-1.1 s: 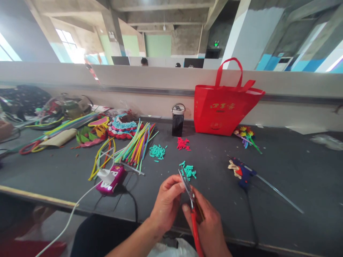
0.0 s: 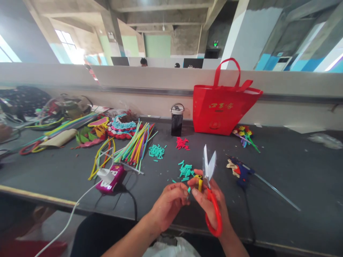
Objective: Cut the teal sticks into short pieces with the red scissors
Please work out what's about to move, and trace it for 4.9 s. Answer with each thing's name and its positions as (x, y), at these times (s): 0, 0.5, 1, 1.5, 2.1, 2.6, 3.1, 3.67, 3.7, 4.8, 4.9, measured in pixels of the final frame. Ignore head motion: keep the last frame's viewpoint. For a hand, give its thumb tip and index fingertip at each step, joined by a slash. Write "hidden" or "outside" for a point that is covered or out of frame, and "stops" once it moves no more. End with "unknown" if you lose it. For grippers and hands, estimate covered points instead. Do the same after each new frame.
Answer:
red-handled scissors: (208, 188) (207, 189) (205, 188) (192, 204) (192, 202) (192, 203) (205, 201) (191, 198) (191, 198) (210, 199) (209, 199)
short teal stick piece: (189, 190) (191, 193) (191, 191) (182, 175) (184, 177) (184, 179) (173, 166) (179, 179) (179, 179) (161, 152) (160, 152)
left hand: (188, 195)/(187, 197) (190, 195)/(190, 197) (189, 194)/(190, 198) (182, 178)/(182, 181) (184, 181)/(184, 183) (184, 181)/(184, 183) (174, 170)/(176, 173) (181, 180)/(183, 181) (181, 180)/(183, 181) (163, 154)/(163, 155) (161, 154)/(161, 155)
right hand: (195, 189)/(196, 174) (194, 189)/(194, 177) (194, 187)/(196, 176) (190, 202)/(190, 186) (193, 204)/(191, 186) (194, 203)/(191, 189) (197, 197)/(198, 189) (193, 200)/(190, 184) (193, 200)/(190, 184) (202, 195)/(202, 187) (202, 196)/(202, 187)

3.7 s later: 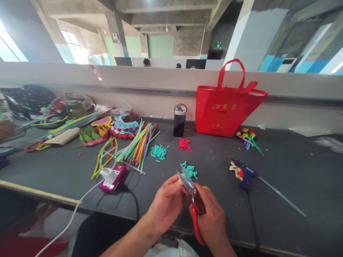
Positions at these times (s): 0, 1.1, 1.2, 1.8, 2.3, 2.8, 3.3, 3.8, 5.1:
red-handled scissors: (194, 200) (213, 201) (212, 201) (216, 199) (210, 199) (198, 199) (197, 201) (199, 201) (219, 189)
short teal stick piece: (182, 180) (163, 152) (163, 153) hidden hidden hidden hidden hidden hidden
short teal stick piece: hidden hidden hidden hidden (184, 163) (189, 172) (189, 175) (192, 177) (196, 182)
left hand: (185, 181)/(187, 182) (165, 154)/(165, 155) (163, 154)/(164, 155) (169, 156)/(172, 155) (183, 165)/(183, 167) (191, 175)/(190, 177) (193, 179)/(191, 180) (196, 181)/(194, 183) (197, 188)/(196, 190)
right hand: (196, 202)/(193, 185) (205, 197)/(205, 189) (205, 198)/(204, 189) (203, 198)/(204, 188) (202, 198)/(204, 189) (192, 197)/(196, 182) (193, 199)/(197, 182) (193, 199)/(198, 183) (205, 188)/(206, 174)

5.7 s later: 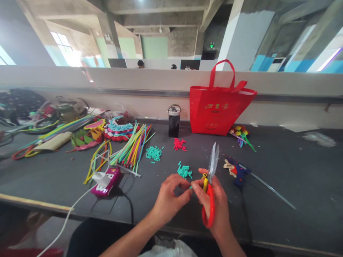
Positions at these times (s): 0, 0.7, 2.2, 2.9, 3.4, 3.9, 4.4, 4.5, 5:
red-handled scissors: (210, 185) (191, 200) (206, 187) (204, 183) (189, 201) (189, 201) (189, 201) (189, 202) (198, 201)
short teal stick piece: (191, 188) (183, 176) (186, 182) (187, 185) (180, 177) (181, 178) (181, 178) (181, 178) (161, 158)
left hand: (191, 190)/(189, 192) (184, 181)/(183, 183) (187, 187)/(186, 190) (189, 188)/(186, 190) (181, 180)/(180, 183) (182, 182)/(179, 184) (183, 182)/(180, 184) (184, 183)/(181, 184) (160, 161)/(160, 163)
right hand: (195, 182)/(199, 172) (185, 197)/(187, 183) (192, 186)/(192, 174) (192, 182)/(192, 171) (185, 198)/(186, 184) (187, 200)/(186, 185) (187, 200)/(187, 187) (186, 199)/(186, 187) (190, 201)/(193, 191)

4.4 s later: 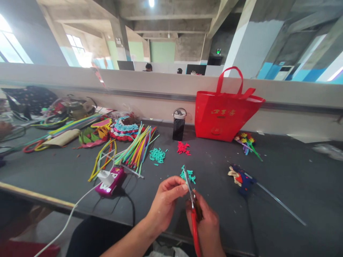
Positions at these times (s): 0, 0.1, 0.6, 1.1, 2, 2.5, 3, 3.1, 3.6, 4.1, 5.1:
red-handled scissors: (193, 207) (193, 207) (202, 207) (206, 207) (213, 200) (194, 206) (203, 201) (205, 201) (207, 197) (198, 206) (196, 212)
short teal stick piece: (187, 183) (187, 182) (165, 161) (160, 160) hidden hidden hidden hidden hidden hidden hidden
short teal stick piece: hidden hidden hidden hidden (183, 159) (183, 179) (193, 198) (195, 197) (194, 193) (188, 185) (187, 189)
left hand: (189, 187)/(186, 188) (190, 188)/(187, 189) (164, 164)/(164, 166) (162, 160)/(166, 158) (182, 163)/(183, 167) (186, 183)/(183, 185) (189, 204)/(193, 206) (190, 203)/(194, 202) (190, 200)/(192, 200) (188, 188)/(186, 188) (191, 193)/(189, 193)
right hand: (191, 205)/(191, 191) (190, 205)/(190, 192) (194, 207)/(197, 197) (199, 217)/(198, 199) (205, 201)/(204, 189) (188, 211)/(193, 189) (194, 200)/(197, 187) (195, 199)/(199, 186) (195, 195)/(200, 183) (192, 204)/(196, 189) (191, 210)/(193, 194)

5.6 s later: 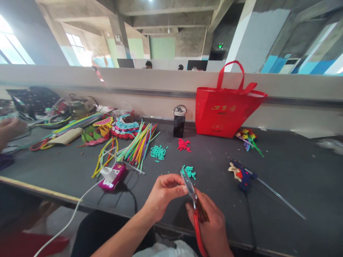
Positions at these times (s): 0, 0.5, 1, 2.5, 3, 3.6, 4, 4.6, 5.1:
red-handled scissors: (195, 208) (204, 199) (204, 190) (192, 203) (193, 202) (200, 195) (208, 189) (205, 188) (191, 202)
short teal stick piece: (186, 185) (186, 184) (189, 192) (185, 180) (185, 179) (186, 181) (191, 190) (190, 185) (181, 177)
left hand: (190, 189)/(187, 189) (189, 191)/(188, 191) (189, 195)/(189, 196) (187, 182)/(185, 182) (187, 182)/(185, 183) (188, 186)/(187, 188) (190, 195)/(190, 196) (190, 187)/(189, 191) (183, 181)/(183, 183)
right hand: (190, 205)/(191, 191) (194, 197)/(196, 184) (193, 189)/(193, 177) (192, 199)/(193, 186) (192, 199)/(192, 187) (193, 192)/(194, 182) (195, 187)/(195, 175) (194, 186)/(195, 175) (189, 199)/(190, 186)

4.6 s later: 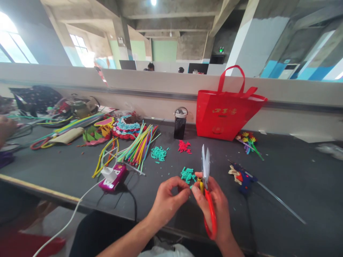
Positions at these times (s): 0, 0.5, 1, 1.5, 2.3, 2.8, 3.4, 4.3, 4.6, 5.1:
red-handled scissors: (206, 190) (192, 204) (193, 205) (193, 204) (206, 198) (207, 199) (218, 200) (193, 199) stops
short teal stick piece: (191, 187) (183, 179) (185, 180) (185, 181) (172, 163) (157, 156) hidden hidden hidden hidden
short teal stick piece: hidden hidden hidden hidden hidden hidden (185, 169) (186, 175) (187, 173) (187, 177)
left hand: (191, 189)/(190, 193) (185, 182)/(184, 185) (187, 183)/(186, 186) (187, 184)/(186, 186) (173, 166)/(173, 170) (156, 157)/(160, 157) (183, 170)/(185, 171) (189, 175)/(186, 178) (189, 179)/(187, 181) (190, 181)/(188, 181)
right hand: (195, 188)/(196, 177) (190, 201)/(191, 188) (192, 202)/(192, 189) (191, 201)/(191, 188) (198, 195)/(199, 188) (195, 202)/(196, 190) (206, 201)/(205, 191) (188, 198)/(191, 182) (187, 200)/(192, 183) (187, 200)/(192, 185)

